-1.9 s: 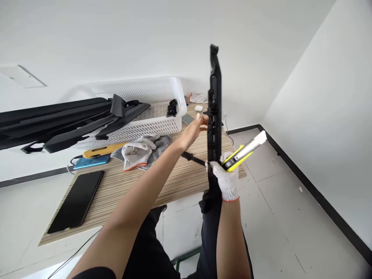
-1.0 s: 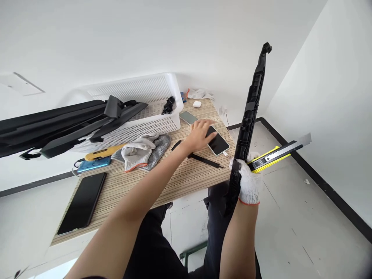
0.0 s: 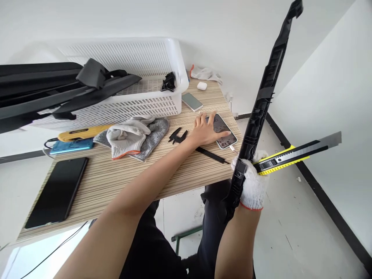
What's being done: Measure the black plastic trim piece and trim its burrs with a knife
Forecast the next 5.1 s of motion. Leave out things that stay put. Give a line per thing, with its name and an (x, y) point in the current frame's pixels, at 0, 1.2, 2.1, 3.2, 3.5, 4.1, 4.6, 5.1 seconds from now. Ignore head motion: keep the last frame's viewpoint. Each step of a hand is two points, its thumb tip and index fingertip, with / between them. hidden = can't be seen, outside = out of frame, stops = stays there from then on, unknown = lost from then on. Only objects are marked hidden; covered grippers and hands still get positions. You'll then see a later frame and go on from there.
long black plastic trim piece: (260, 112) (119, 133) (143, 142) (154, 144) (157, 145) (218, 131) (185, 144) (176, 146)
yellow and black utility knife: (291, 157) (190, 152) (199, 152) (196, 155) (197, 146) (203, 156) (208, 164) (204, 165)
left hand: (230, 134)/(215, 112) (183, 196)/(181, 180) (151, 171)/(156, 162) unknown
right hand: (236, 159)/(254, 162) (152, 176)/(166, 172) (203, 157)/(201, 160) (197, 162)/(206, 155) (180, 161)/(189, 155) unknown

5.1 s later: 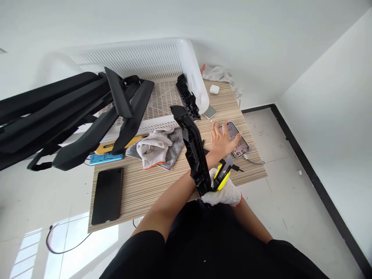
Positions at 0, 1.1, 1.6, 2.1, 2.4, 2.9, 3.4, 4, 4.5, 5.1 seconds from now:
long black plastic trim piece: (197, 157) (186, 152) (181, 155) (198, 156) (207, 157) (208, 170) (208, 168) (205, 164) (197, 164) (195, 163)
yellow and black utility knife: (223, 174) (216, 165) (223, 172) (216, 172) (205, 176) (207, 186) (206, 186) (203, 186) (225, 174) (226, 174)
left hand: (241, 135)/(226, 120) (193, 162)/(193, 159) (183, 162)/(192, 160) (195, 158)/(205, 156) (205, 162)/(213, 160) (245, 133)/(231, 121) (236, 132)/(228, 120) (208, 184)/(206, 174) (203, 176)/(200, 171) (189, 170)/(194, 168)
right hand: (199, 199)/(206, 190) (198, 182)/(202, 175) (217, 180)/(214, 164) (213, 183)/(211, 172) (204, 189)/(201, 176) (206, 196)/(202, 187) (206, 197)/(202, 186) (206, 197)/(201, 188) (223, 184)/(220, 171) (227, 180)/(222, 168)

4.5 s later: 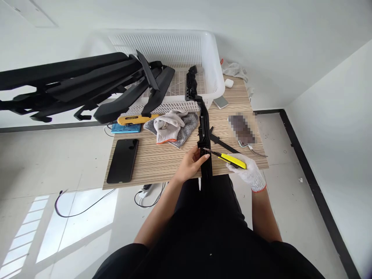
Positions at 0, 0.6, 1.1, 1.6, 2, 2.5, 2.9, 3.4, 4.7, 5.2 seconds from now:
long black plastic trim piece: (205, 145) (203, 145) (204, 145) (206, 151) (189, 150) (189, 144) (190, 140) (192, 141) (188, 153) (191, 150)
yellow and black utility knife: (229, 159) (229, 160) (229, 158) (238, 141) (222, 99) (186, 64) (199, 66) (218, 75) (219, 154) (218, 159)
short black plastic bracket: (191, 82) (191, 82) (191, 82) (191, 82) (191, 82) (186, 85) (201, 88) (199, 83) stops
left hand: (210, 155)/(207, 153) (197, 149)/(201, 150) (192, 145)/(200, 143) (209, 159)/(207, 154) (187, 158)/(188, 153) (185, 129)/(187, 124) (190, 120)/(193, 115) (189, 122)/(189, 120) (181, 146)/(187, 148) (188, 148)/(194, 145)
right hand: (226, 167)/(224, 156) (230, 166)/(227, 154) (229, 165)/(227, 153) (231, 149)/(232, 139) (217, 114)/(220, 113) (183, 80)/(186, 77) (194, 80)/(200, 77) (211, 93)/(218, 80) (217, 165)/(217, 154) (218, 165)/(217, 153)

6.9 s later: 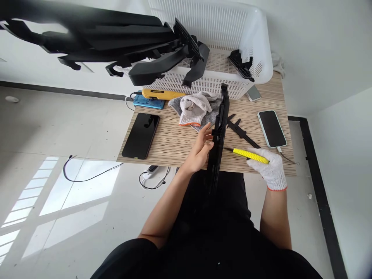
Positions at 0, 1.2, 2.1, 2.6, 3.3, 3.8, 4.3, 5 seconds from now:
long black plastic trim piece: (217, 143) (212, 158) stops
yellow and black utility knife: (247, 154) (241, 156) (237, 153) (246, 150) (249, 152) (247, 152) stops
left hand: (214, 141)/(212, 124) (282, 137)/(272, 105) (208, 164)/(217, 154) (208, 151)/(215, 141) (211, 153)/(211, 133) (214, 158)/(213, 135) (214, 158)/(211, 134) (213, 154)/(211, 130)
right hand: (244, 160)/(244, 149) (235, 158)/(238, 147) (236, 159)/(239, 147) (245, 156)/(247, 146) (247, 159)/(248, 151) (244, 158)/(245, 149) stops

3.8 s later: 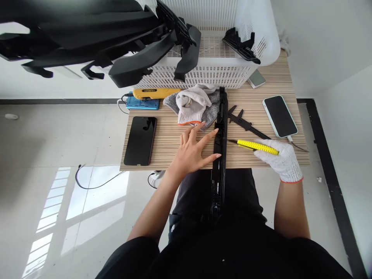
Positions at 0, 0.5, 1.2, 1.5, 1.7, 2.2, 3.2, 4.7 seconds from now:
yellow and black utility knife: (255, 146) (253, 146) (253, 144) (247, 144) (246, 144) (247, 144) (254, 139) (247, 147)
left hand: (220, 155)/(216, 131) (220, 155)/(214, 130) (218, 151)/(213, 126) (275, 120)/(271, 86) (292, 123)/(280, 87) (297, 114)/(281, 88) (214, 154)/(221, 142) (214, 153)/(207, 131)
right hand: (252, 152)/(252, 142) (251, 150)/(254, 142) (250, 150)/(253, 141) (248, 150)/(250, 141) (248, 149)/(249, 144) (248, 149)/(248, 143) (255, 145)/(254, 138) (250, 151)/(250, 142)

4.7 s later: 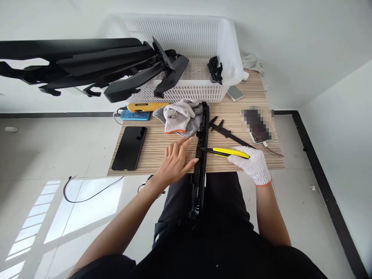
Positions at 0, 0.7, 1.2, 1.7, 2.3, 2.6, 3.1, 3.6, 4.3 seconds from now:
long black plastic trim piece: (201, 160) (205, 163) (205, 163) (201, 154) (200, 150) (199, 152) (198, 145) (198, 155) (198, 166)
yellow and black utility knife: (227, 152) (229, 151) (228, 151) (228, 152) (229, 152) (233, 142) (232, 138) (221, 141) (225, 142)
left hand: (196, 158)/(190, 138) (266, 132)/(258, 103) (245, 127)/(245, 111) (210, 124)/(202, 122) (208, 121)/(198, 119) (210, 122)/(199, 124) (207, 115)/(205, 119) (203, 102)/(203, 109) (268, 132)/(262, 104)
right hand: (228, 155)/(231, 148) (226, 154)/(228, 151) (227, 156)/(229, 149) (228, 156)/(230, 149) (229, 156)/(231, 150) (235, 148)/(235, 145) (233, 144)/(233, 143) (222, 146)/(224, 139) (220, 144)/(223, 139)

